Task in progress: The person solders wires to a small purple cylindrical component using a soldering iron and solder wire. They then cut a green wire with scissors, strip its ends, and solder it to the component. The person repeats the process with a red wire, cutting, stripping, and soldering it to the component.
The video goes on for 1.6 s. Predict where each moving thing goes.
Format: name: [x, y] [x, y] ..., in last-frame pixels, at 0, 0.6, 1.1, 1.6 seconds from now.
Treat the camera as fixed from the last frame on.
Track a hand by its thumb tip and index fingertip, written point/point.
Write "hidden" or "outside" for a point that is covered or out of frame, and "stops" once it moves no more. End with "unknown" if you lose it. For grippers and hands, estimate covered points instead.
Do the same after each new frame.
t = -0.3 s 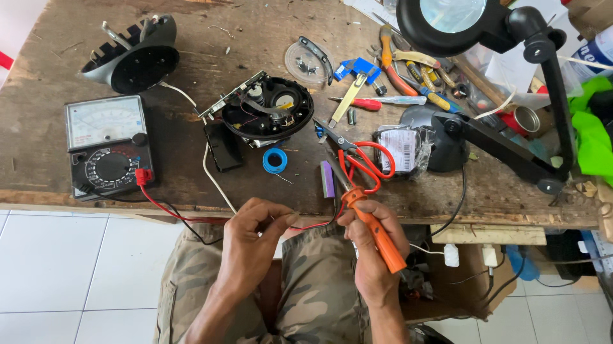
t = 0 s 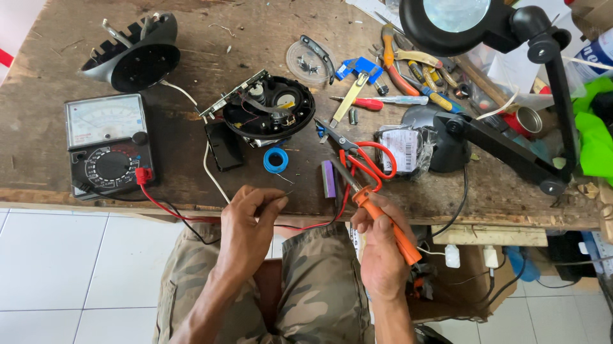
orange-handled soldering iron: [374, 210] [366, 219] [359, 219] [356, 219]
right hand: [384, 225]/[371, 206] [375, 228]/[370, 217] [367, 229]/[364, 219] [363, 229]/[360, 219]

